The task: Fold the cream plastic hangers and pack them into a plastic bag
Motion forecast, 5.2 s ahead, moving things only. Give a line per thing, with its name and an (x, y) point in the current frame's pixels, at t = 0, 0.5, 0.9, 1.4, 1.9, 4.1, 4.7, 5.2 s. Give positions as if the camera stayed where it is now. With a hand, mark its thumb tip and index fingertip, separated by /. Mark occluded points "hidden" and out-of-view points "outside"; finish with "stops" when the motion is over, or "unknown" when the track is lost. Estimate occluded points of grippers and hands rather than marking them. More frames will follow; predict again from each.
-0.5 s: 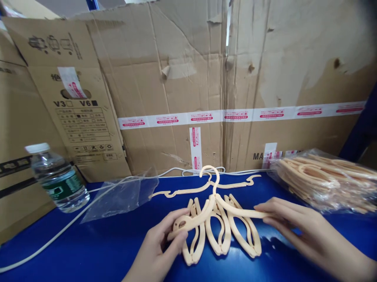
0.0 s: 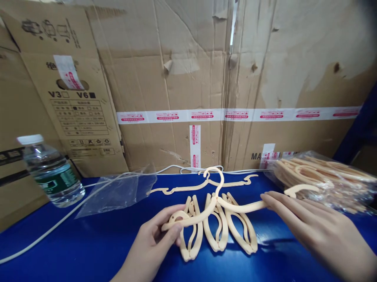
cream folding plastic hanger: (215, 201) (213, 198) (220, 218) (219, 246) (214, 250) (220, 254) (268, 214) (266, 222)
left hand: (182, 220)/(185, 208) (182, 221)/(183, 204) (181, 219)/(181, 209) (190, 232)/(188, 215) (192, 239)/(185, 211) outside/(219, 257) (191, 271)/(208, 249) outside/(214, 266)
right hand: (294, 216)/(262, 198) (266, 207)/(257, 192) (262, 207)/(251, 200) (255, 229)/(249, 207) outside/(233, 254) (234, 267)/(214, 255) (272, 217)/(259, 209) (282, 256)/(254, 212)

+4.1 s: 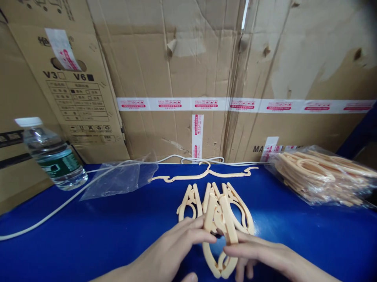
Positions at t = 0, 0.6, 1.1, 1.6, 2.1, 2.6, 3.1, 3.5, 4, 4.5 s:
cream folding plastic hanger: (213, 196) (213, 196) (213, 196) (214, 206) (215, 205) (211, 198) stops
cream folding plastic hanger: (239, 210) (239, 210) (239, 210) (239, 210) (238, 206) (231, 197) stops
cream folding plastic hanger: (220, 237) (267, 203) (263, 211) (262, 210) (259, 206) (251, 196) (254, 199) stops
cream folding plastic hanger: (209, 172) (209, 172) (209, 172) (209, 172) (209, 172) (209, 172) (208, 171) (207, 170) (230, 161) (230, 184)
left hand: (206, 274)/(218, 239) (191, 250)/(208, 232) (204, 265)/(212, 247) (207, 273)/(216, 238) (213, 278)/(227, 232) (214, 279)/(217, 219) (200, 256)/(216, 221) (197, 250)/(210, 223) (187, 230)/(202, 211) (181, 209)/(173, 181)
right hand: (233, 248)/(213, 237) (272, 205)/(258, 198) (278, 241)/(253, 201) (284, 274)/(254, 204) outside/(236, 220) (250, 279)/(229, 210) (239, 176)/(231, 174) (221, 172)/(225, 171) (253, 175)/(261, 177) (264, 201)/(257, 197)

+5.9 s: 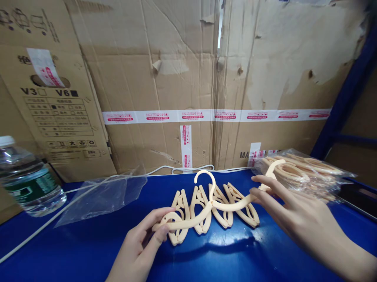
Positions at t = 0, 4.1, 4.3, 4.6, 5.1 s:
cream folding plastic hanger: (180, 216) hidden (178, 213) (177, 207) (174, 190)
cream folding plastic hanger: (200, 210) (200, 210) (200, 209) (198, 203) (191, 185)
cream folding plastic hanger: (221, 207) (221, 207) (221, 207) (218, 200) (208, 183)
cream folding plastic hanger: (242, 205) (244, 205) (241, 203) (236, 198) (224, 183)
cream folding plastic hanger: (211, 204) (262, 200) (258, 198) (254, 194) (240, 183)
right hand: (273, 198)/(256, 193) (262, 230)/(243, 196) (256, 250)/(235, 207) (240, 242)/(224, 202) (219, 208)/(212, 185)

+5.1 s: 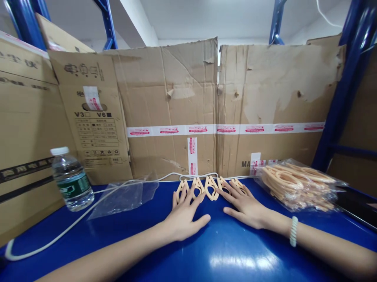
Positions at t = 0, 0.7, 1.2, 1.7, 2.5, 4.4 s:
cream folding plastic hanger: (240, 189) (239, 191) (239, 191) (239, 191) (239, 191) (231, 258)
clear plastic bag: (125, 198) (146, 195) (219, 242) (214, 243) (220, 254) (212, 257)
left hand: (209, 217)/(206, 193) (164, 202)/(170, 205) outside (206, 277)/outside outside/(218, 243) outside
right hand: (222, 211)/(216, 191) (235, 214)/(229, 215) (235, 223)/(232, 211) (227, 275)/(211, 230) (227, 265)/(215, 217) outside

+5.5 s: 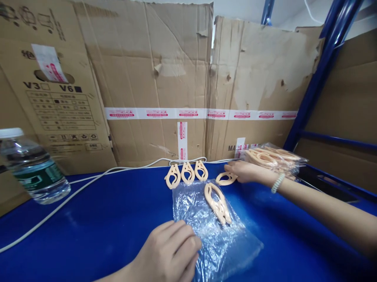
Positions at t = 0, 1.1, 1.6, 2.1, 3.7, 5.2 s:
cream folding plastic hanger: (201, 171) (201, 171) (201, 171) (201, 171) hidden (215, 198)
cream folding plastic hanger: (227, 178) (207, 233) (186, 211) (183, 202) stops
clear plastic bag: (212, 231) (211, 226) (208, 221) (202, 219) (206, 218) (211, 223)
left hand: (192, 247)/(200, 254) (191, 236)/(195, 250) (188, 234)/(194, 245) (185, 233)/(193, 247) (187, 236)/(206, 224) (185, 238)/(197, 246)
right hand: (231, 176)/(226, 174) (215, 258)/(202, 249) (197, 250)/(189, 236) (202, 225)/(204, 229) unknown

